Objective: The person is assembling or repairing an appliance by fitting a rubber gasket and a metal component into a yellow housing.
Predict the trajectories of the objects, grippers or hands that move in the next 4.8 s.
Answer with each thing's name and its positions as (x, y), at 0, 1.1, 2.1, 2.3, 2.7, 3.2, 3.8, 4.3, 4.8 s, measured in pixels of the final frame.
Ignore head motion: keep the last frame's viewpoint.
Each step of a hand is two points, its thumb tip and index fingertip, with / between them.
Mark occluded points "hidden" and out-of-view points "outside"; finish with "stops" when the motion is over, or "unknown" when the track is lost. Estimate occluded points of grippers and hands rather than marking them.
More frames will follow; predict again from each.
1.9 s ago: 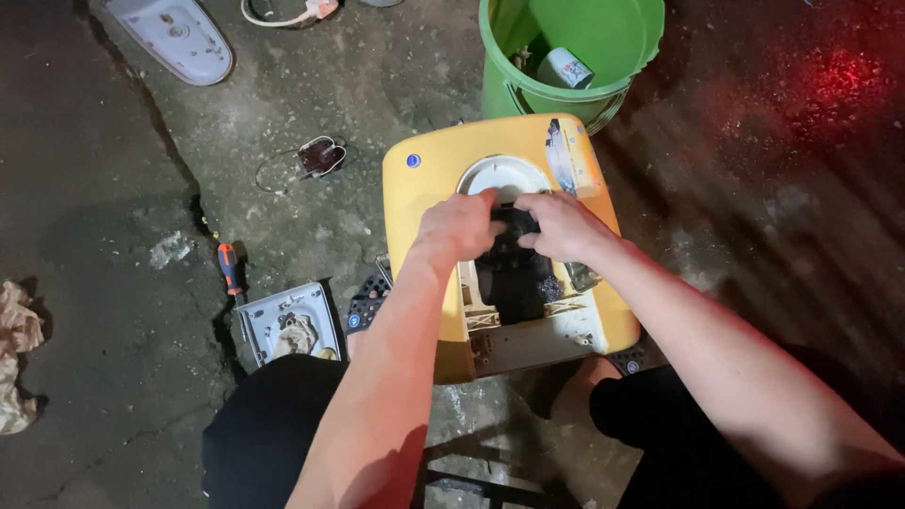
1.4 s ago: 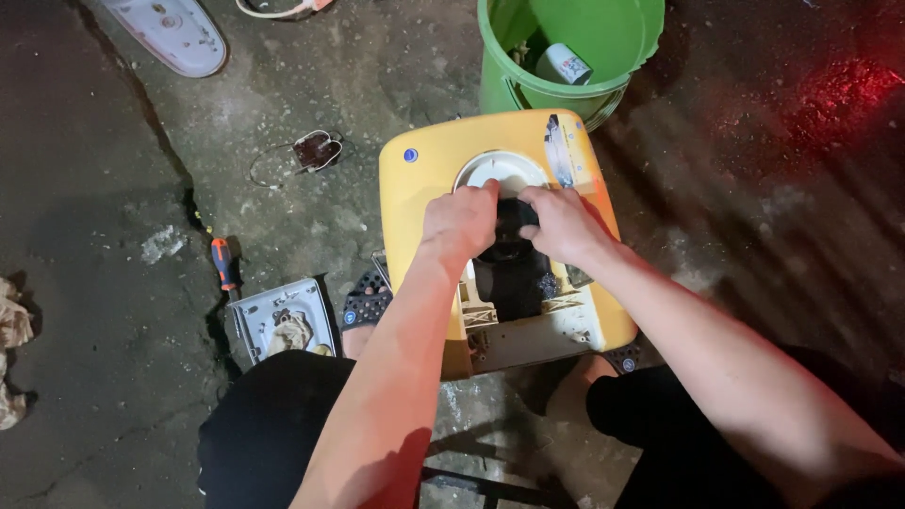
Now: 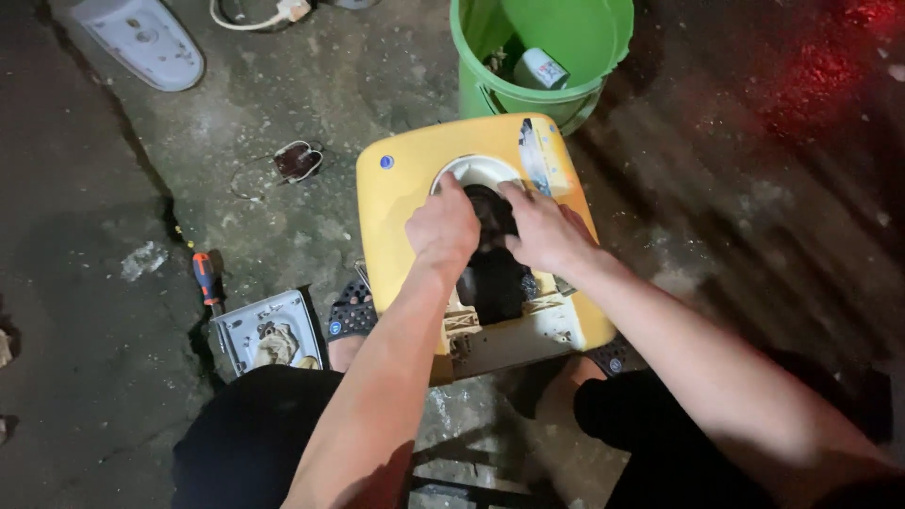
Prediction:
small brass-colored metal bracket: hidden (556, 272) hidden hidden hidden hidden hidden hidden (570, 241)
left hand: (456, 206)/(448, 190) (473, 225)/(465, 221) (452, 190)/(444, 185) (470, 193)/(456, 189) (468, 198)/(452, 199) (463, 215)/(443, 204) (475, 222)/(450, 201) (474, 227)/(463, 202) (478, 227)/(461, 203)
right hand: (508, 237)/(501, 190) (505, 219)/(501, 198) (522, 262)/(500, 223) (524, 257)/(504, 223) (528, 249)/(503, 226) (517, 245)/(504, 201) (522, 250)/(479, 178) (520, 238)/(490, 185) (515, 230)/(487, 179)

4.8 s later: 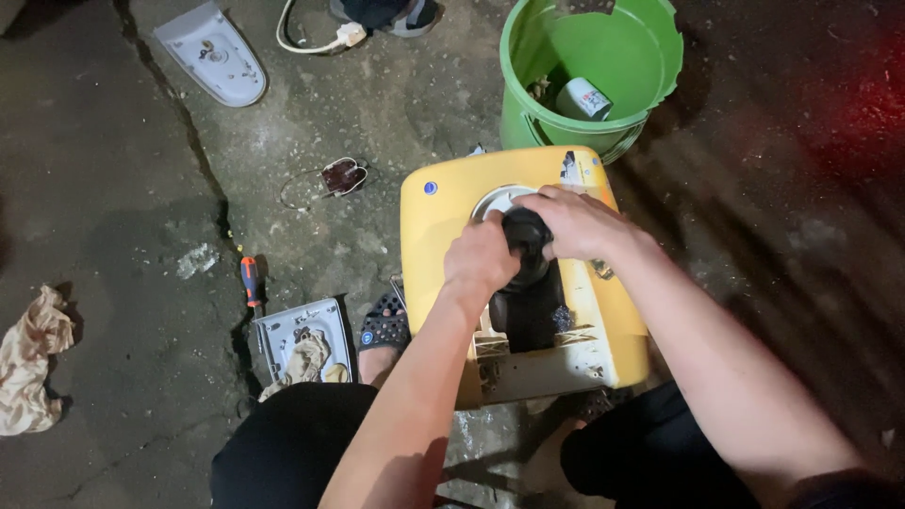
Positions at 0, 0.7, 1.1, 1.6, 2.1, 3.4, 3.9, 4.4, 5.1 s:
black oval rubber gasket: (525, 245) (535, 214) (594, 252) (471, 205) (450, 220) (430, 256) (424, 251) (431, 250) (454, 202)
metal heating element with oval flange: hidden (547, 254) (547, 254) (547, 254) (547, 254) (527, 279) (552, 282) (601, 288) (550, 242)
yellow water heater housing: (520, 273) (520, 273) (520, 273) (520, 273) (533, 286) (519, 297) stops
small brass-colored metal bracket: (602, 267) (652, 316) hidden hidden hidden hidden hidden hidden hidden
left hand: (509, 247)/(494, 223) (528, 193)/(520, 207) (643, 303)/(590, 279) (518, 247)/(488, 229) (477, 256)/(460, 238) (465, 274)/(448, 260) (462, 273)/(446, 258) (462, 266)/(448, 253) (520, 254)/(471, 223)
right hand: (546, 253)/(521, 200) (616, 242)/(626, 218) (638, 190)/(620, 219) (581, 278)/(605, 201) (579, 299)/(632, 247) (529, 275)/(526, 257) (556, 268)/(564, 256) (583, 275)/(585, 269) (505, 215)/(513, 212)

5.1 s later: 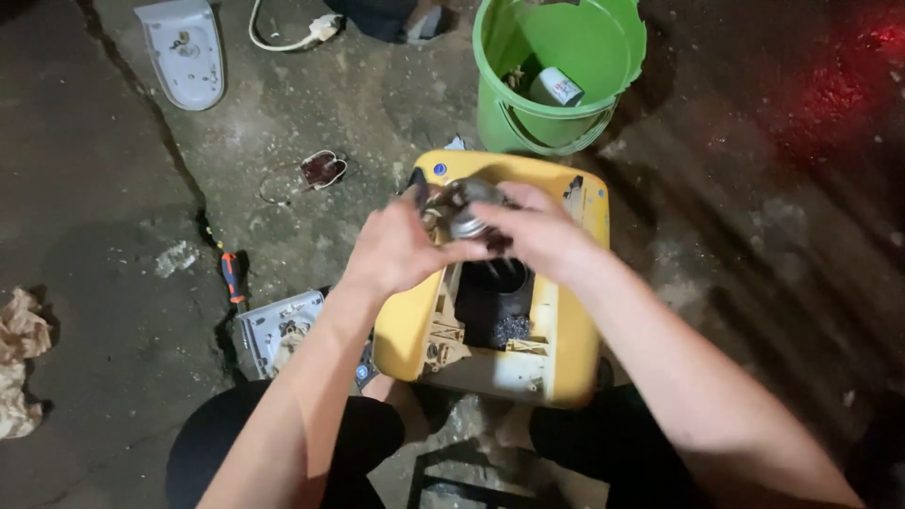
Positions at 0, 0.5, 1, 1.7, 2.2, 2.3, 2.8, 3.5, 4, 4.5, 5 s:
black oval rubber gasket: (416, 191) (404, 180) (397, 208) (394, 219) (390, 224) (389, 220) (401, 224) (425, 232) (475, 265) (404, 231) (448, 263)
metal heating element with oval flange: (474, 215) (462, 231) (456, 238) (449, 254) (432, 267) (427, 267) (394, 281) (479, 311) (549, 372) (528, 345) (558, 348)
yellow water heater housing: (496, 274) (501, 275) (505, 259) (493, 245) (487, 257) (488, 250) (496, 257) (499, 273) stops
small brass-colored metal bracket: hidden hidden hidden hidden hidden hidden (345, 268) hidden hidden (385, 257) (425, 304)
left hand: (481, 240)/(435, 212) (443, 213)/(418, 204) (426, 233)/(410, 238) (431, 244)/(411, 241) (429, 241)/(407, 238) (428, 242)/(405, 240) (360, 268)/(358, 300) (454, 277)/(444, 259) (489, 289)/(508, 270) (445, 236)/(429, 240) (431, 256)/(421, 240)
right hand: (467, 203)/(477, 200) (501, 273)/(546, 222) (535, 306)/(571, 217) (542, 273)/(556, 208) (568, 296)/(566, 236) (570, 300)/(567, 240) (567, 302)/(566, 238) (505, 266)/(498, 213) (557, 294)/(513, 219) (533, 227)/(493, 205) (566, 223)/(511, 211)

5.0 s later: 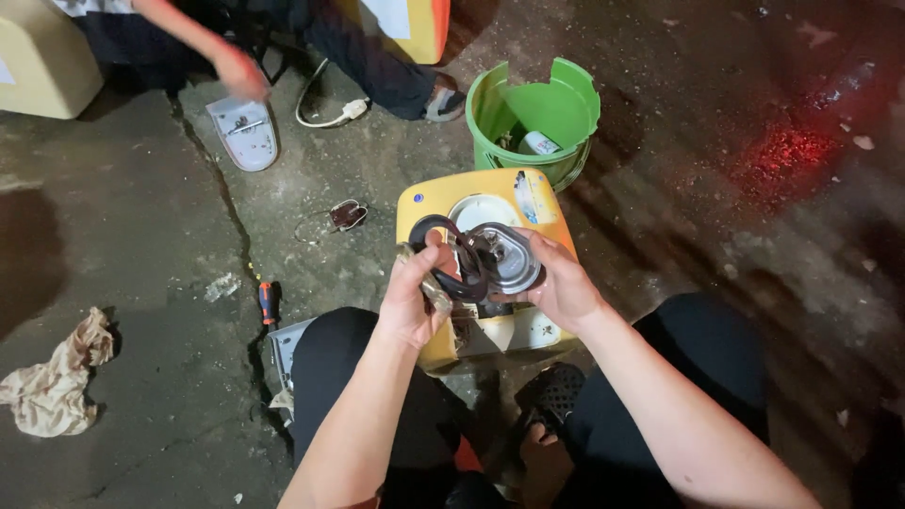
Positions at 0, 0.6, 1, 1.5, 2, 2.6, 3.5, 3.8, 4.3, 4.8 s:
black oval rubber gasket: (448, 259) (479, 277) (491, 267) (495, 271) (499, 267) (519, 252) (512, 273) (516, 277) (521, 298) (517, 307)
metal heating element with oval flange: (503, 259) (488, 275) (490, 268) (495, 271) (498, 267) (514, 258) (509, 279) (514, 284) (518, 307) (514, 313)
small brass-colored metal bracket: (431, 290) (437, 293) (431, 266) hidden hidden (448, 320) (456, 332) (454, 334) (461, 331) (455, 346)
left hand: (436, 252)/(430, 243) (452, 255)/(452, 249) (459, 248)/(451, 248) (459, 251)/(460, 256) (461, 258)/(460, 245) (486, 269)/(486, 254) (472, 267)/(483, 269) (485, 273)/(488, 278) (506, 285)/(501, 263) (491, 275)/(488, 281)
right hand: (534, 232)/(498, 232) (530, 241)/(493, 238) (516, 249)/(491, 244) (506, 256)/(501, 247) (505, 257)/(505, 237) (536, 223)/(535, 224) (526, 237)/(521, 229) (543, 227)/(525, 231) (523, 236)/(518, 258) (522, 270)/(515, 259)

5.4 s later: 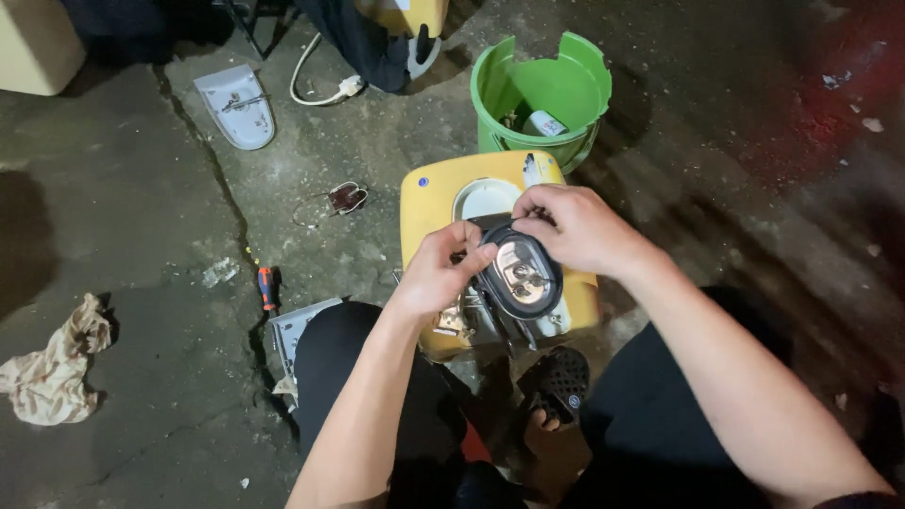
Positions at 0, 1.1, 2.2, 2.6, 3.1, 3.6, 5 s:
black oval rubber gasket: (519, 271) (494, 285) (502, 270) (504, 264) (503, 256) (504, 255) (513, 240)
metal heating element with oval flange: (519, 280) (495, 289) (505, 278) (508, 274) (508, 270) (509, 269) (514, 256)
small brass-colored metal bracket: (451, 320) (410, 303) (425, 307) (426, 307) (423, 308) (422, 307) (452, 306)
left hand: (494, 248)/(481, 255) (465, 242)/(454, 247) (468, 227)/(469, 260) (464, 230)/(465, 244) (479, 247)/(474, 226) (476, 249)/(472, 225) (477, 239)/(472, 250)
right hand: (521, 225)/(523, 221) (487, 228)/(489, 246) (512, 198)/(498, 221) (511, 222)/(505, 229) (512, 217)/(515, 225) (509, 205)/(508, 225) (535, 215)/(537, 227)

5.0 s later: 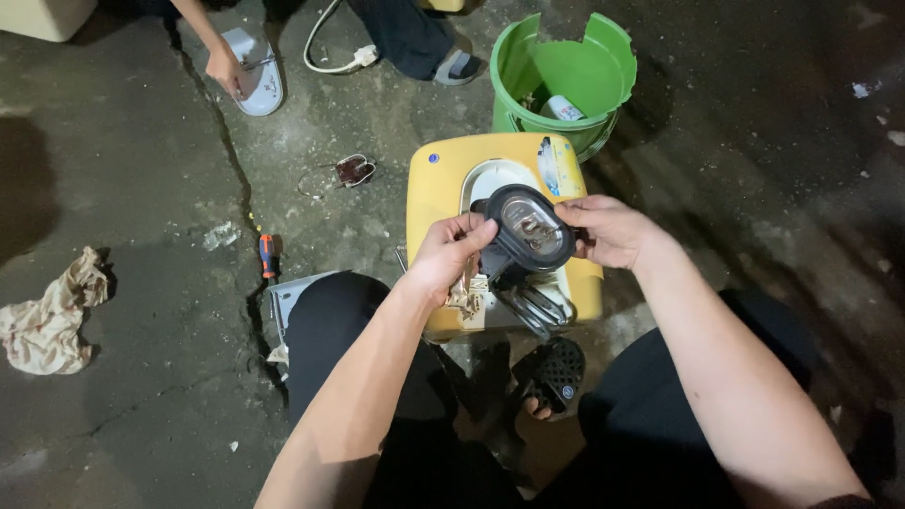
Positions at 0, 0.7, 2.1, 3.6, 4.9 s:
black oval rubber gasket: (529, 228) (523, 217) (512, 208) (566, 229) (526, 268)
metal heating element with oval flange: (529, 243) (523, 235) (509, 230) (560, 238) (524, 275)
small brass-colored metal bracket: (464, 288) (471, 293) (462, 310) hidden (456, 271)
left hand: (493, 223)/(487, 234) (492, 231)/(492, 230) (484, 228)/(492, 238) (535, 255)/(542, 244) (518, 223)/(520, 229)
right hand: (553, 204)/(554, 217) (558, 196)/(556, 217) (545, 204)/(542, 195) (582, 188)/(583, 179) (539, 218)/(531, 230)

